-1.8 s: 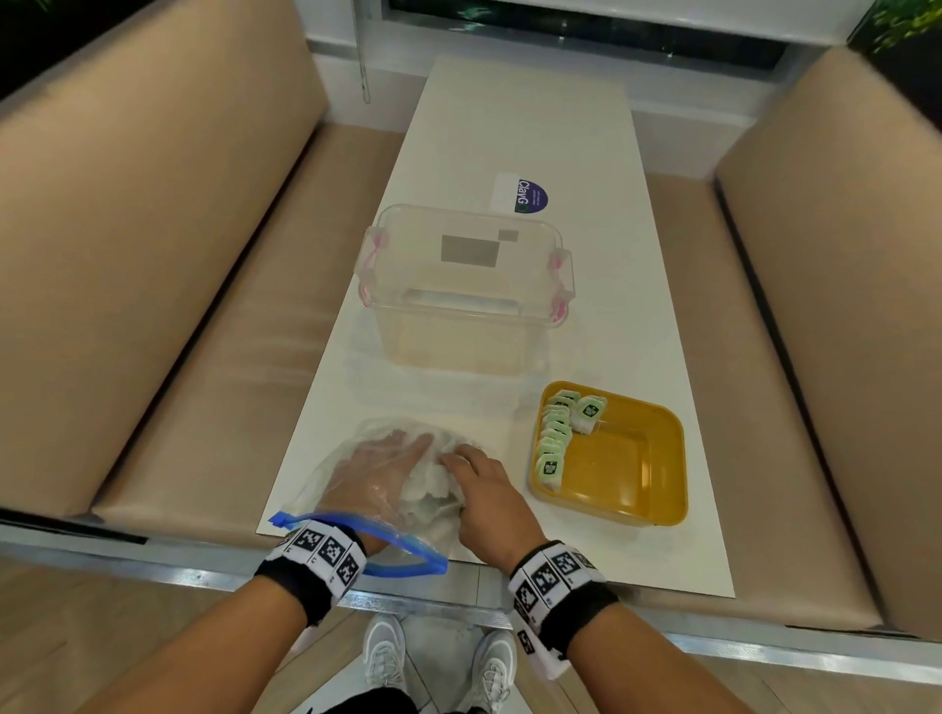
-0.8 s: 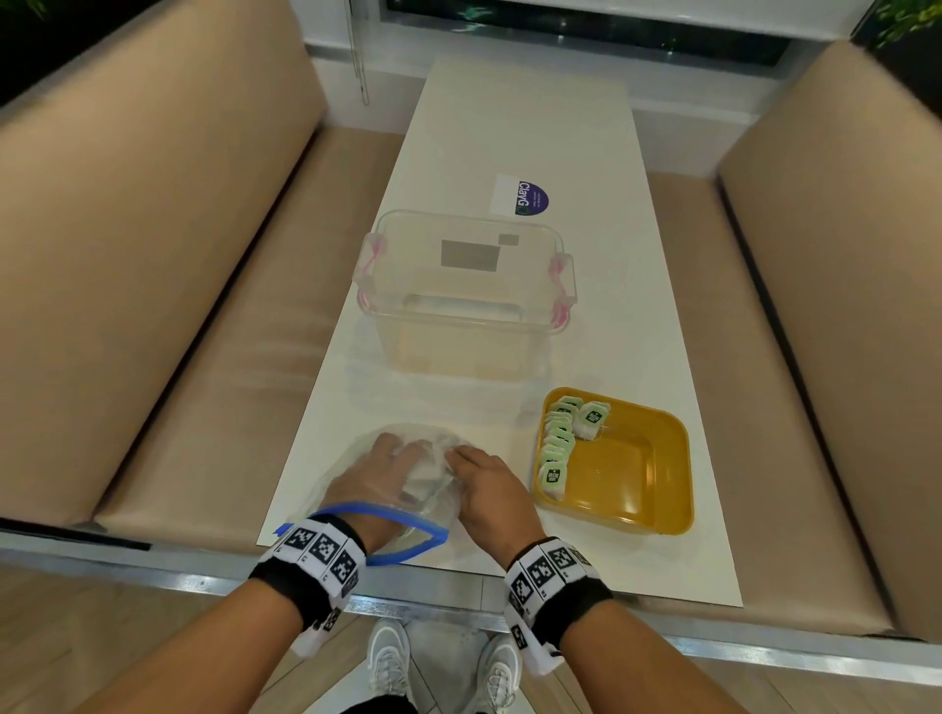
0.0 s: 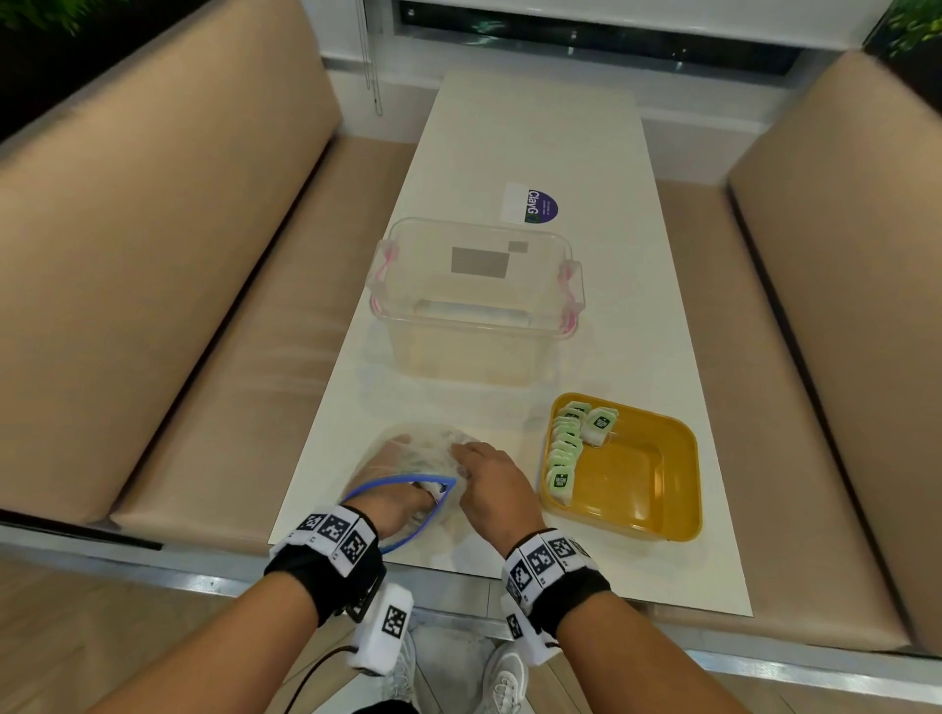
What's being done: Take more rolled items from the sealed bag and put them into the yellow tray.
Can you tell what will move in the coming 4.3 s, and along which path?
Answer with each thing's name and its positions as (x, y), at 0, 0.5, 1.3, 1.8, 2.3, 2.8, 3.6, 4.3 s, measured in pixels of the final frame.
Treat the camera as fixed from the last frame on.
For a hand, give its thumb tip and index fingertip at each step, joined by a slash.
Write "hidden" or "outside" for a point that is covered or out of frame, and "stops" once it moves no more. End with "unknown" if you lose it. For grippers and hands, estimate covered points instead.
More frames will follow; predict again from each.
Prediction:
clear zip bag with blue seal: (409, 480) (415, 486) (419, 481) (410, 467) (421, 471) (432, 458) (429, 520) (426, 472)
bunch of white and green rolled items: (430, 489) (426, 495) (421, 488) (411, 483) (413, 472) (392, 461) (431, 449) (435, 501)
left hand: (426, 496)/(425, 504) (428, 501)/(426, 513) (449, 486)/(446, 460) (437, 469)/(437, 450) (440, 464)/(427, 436) (416, 448)/(405, 423) (442, 455)/(458, 400) (452, 522)/(464, 488)
right hand: (475, 489)/(451, 448) (469, 489)/(445, 448) (459, 467)/(448, 436) (476, 454)/(468, 420) (481, 451)/(456, 408) (480, 452)/(465, 430) (489, 476)/(472, 466) (435, 479)/(410, 446)

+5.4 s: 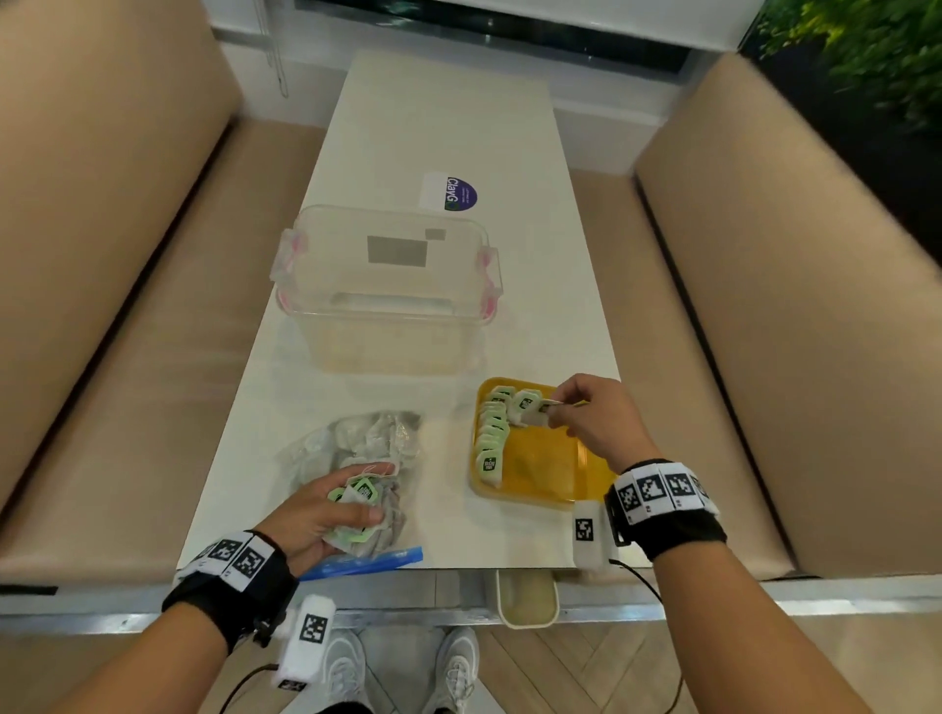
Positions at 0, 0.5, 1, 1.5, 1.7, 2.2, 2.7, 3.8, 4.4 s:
white rolled item with green tag: (542, 411) (528, 417) (521, 416) stops
white rolled item with green tag: hidden hidden hidden hidden hidden hidden hidden (395, 419) (543, 411)
left hand: (383, 525)/(394, 471) (379, 528)/(389, 475) (376, 528)/(386, 475) (376, 528)/(386, 475) (375, 528)/(387, 474) (377, 526)/(385, 474) (375, 523)/(384, 471) (376, 518)/(367, 437) (375, 517)/(376, 440)
right hand: (554, 418)/(553, 408) (539, 422)/(536, 418) (533, 425)/(527, 417) (538, 422)/(538, 412) (542, 422)/(545, 407) (525, 440)/(541, 442) (512, 421)/(532, 440) (407, 409)/(404, 405) (563, 403)/(551, 398)

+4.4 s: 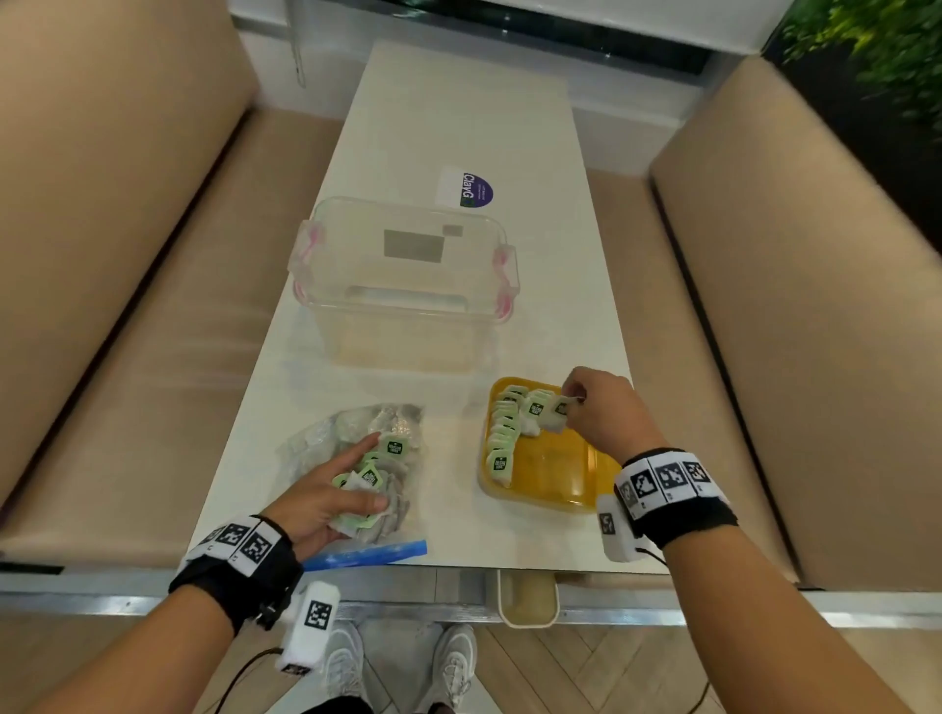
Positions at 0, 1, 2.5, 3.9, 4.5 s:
white rolled item with green tag: (556, 412) (534, 425) hidden hidden hidden
white rolled item with green tag: (391, 449) (392, 452) (479, 391) (536, 430) (530, 425)
left hand: (387, 513)/(388, 435) (387, 519)/(392, 439) (386, 511)/(387, 454) stops
right hand: (578, 405)/(566, 399) (555, 419)/(541, 410) (496, 389)/(488, 388) (517, 440)/(538, 440) (519, 439)/(540, 427)

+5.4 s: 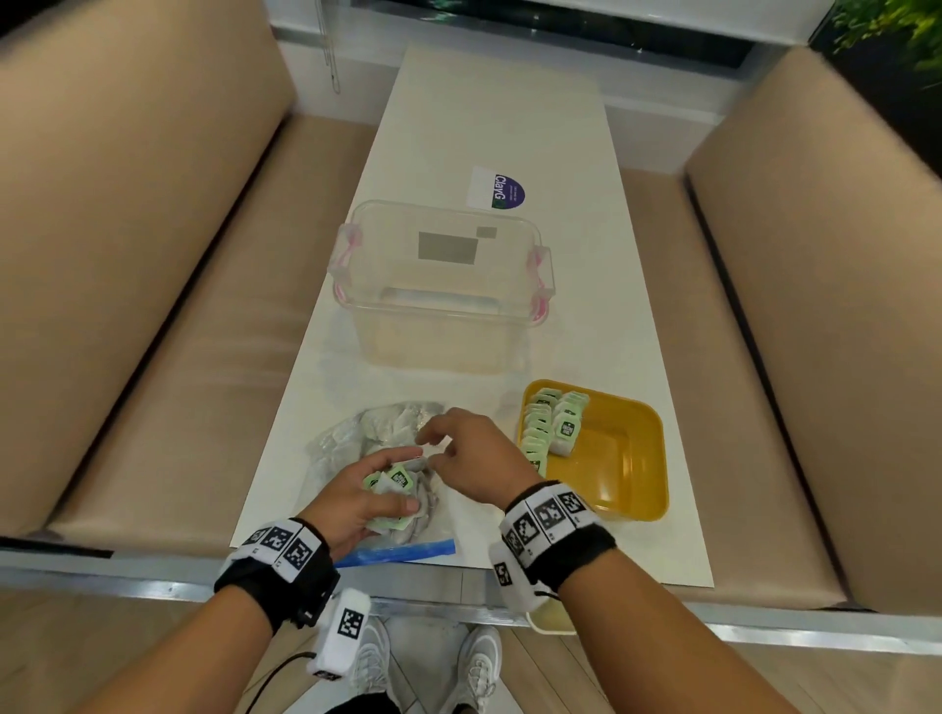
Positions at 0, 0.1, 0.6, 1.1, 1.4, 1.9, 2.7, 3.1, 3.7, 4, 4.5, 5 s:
white rolled item with green tag: hidden hidden (425, 460) (436, 461) (503, 424) (599, 427) (577, 450) (565, 450) stops
left hand: (420, 512)/(424, 455) (419, 513)/(425, 454) (425, 523)/(434, 446) (429, 508)/(430, 435) (425, 502)/(427, 437) (428, 505)/(431, 446) (430, 504)/(430, 448) (429, 505)/(427, 446) (432, 502)/(431, 439) (435, 507)/(435, 446) (390, 431)/(430, 440) (404, 450)/(423, 437)
right hand: (433, 455)/(419, 440) (436, 445)/(424, 438) (435, 451)/(418, 450) (440, 465)/(442, 453) (504, 433)/(499, 400) (606, 415)/(592, 393) (608, 448)/(599, 453) (581, 450)/(571, 449) (498, 431)/(491, 422) (417, 473)/(410, 459) (416, 434)/(412, 436) (419, 439)/(412, 445)

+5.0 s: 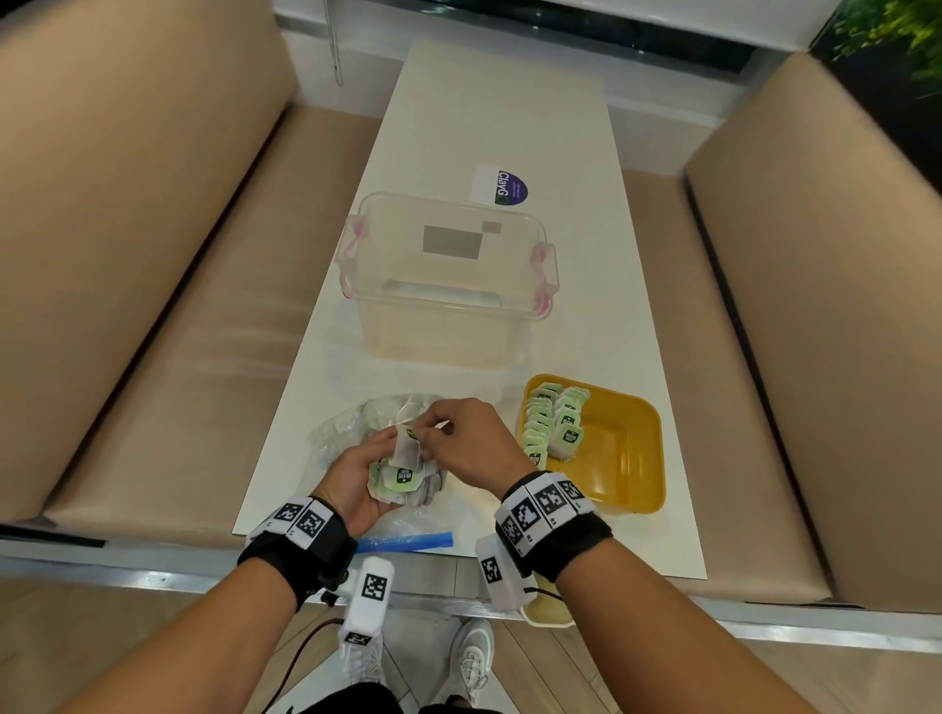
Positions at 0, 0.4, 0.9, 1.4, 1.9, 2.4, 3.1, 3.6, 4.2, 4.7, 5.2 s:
white rolled item with green tag: (406, 446) (418, 439) (600, 417) (569, 458) stops
white rolled item with green tag: hidden hidden hidden hidden hidden hidden hidden (430, 446) (594, 437) (598, 464) (587, 472)
right hand: (423, 429)/(416, 435) (425, 427)/(420, 423) (613, 413)/(608, 407) (572, 468)/(571, 461) (556, 455)/(564, 453) (551, 459)/(576, 436) (414, 492)/(411, 453) (443, 443)/(431, 432) (596, 434)/(589, 432) (604, 450)/(597, 459) (602, 476)/(592, 469)

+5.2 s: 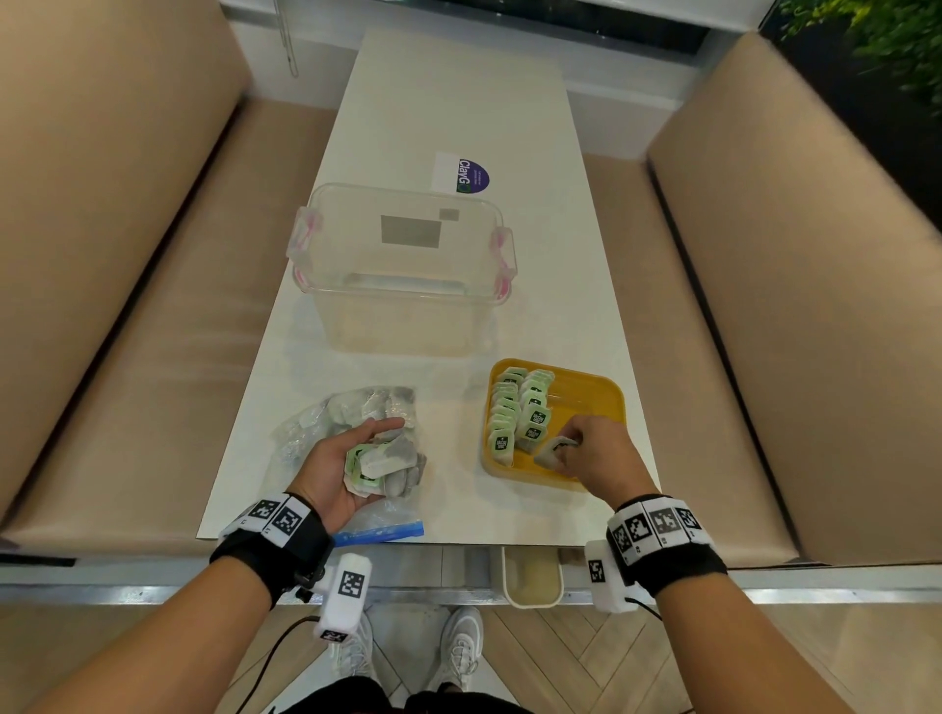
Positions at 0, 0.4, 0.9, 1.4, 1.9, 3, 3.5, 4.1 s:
white rolled item with green tag: (553, 452) (532, 454) (534, 451) (533, 445) stops
right hand: (568, 455)/(558, 449) (540, 457)/(544, 453) (532, 457)/(562, 425) (544, 453)/(545, 450) (515, 448)/(538, 392) (515, 461)/(527, 450) (547, 442)/(551, 412) (418, 456)/(416, 430)

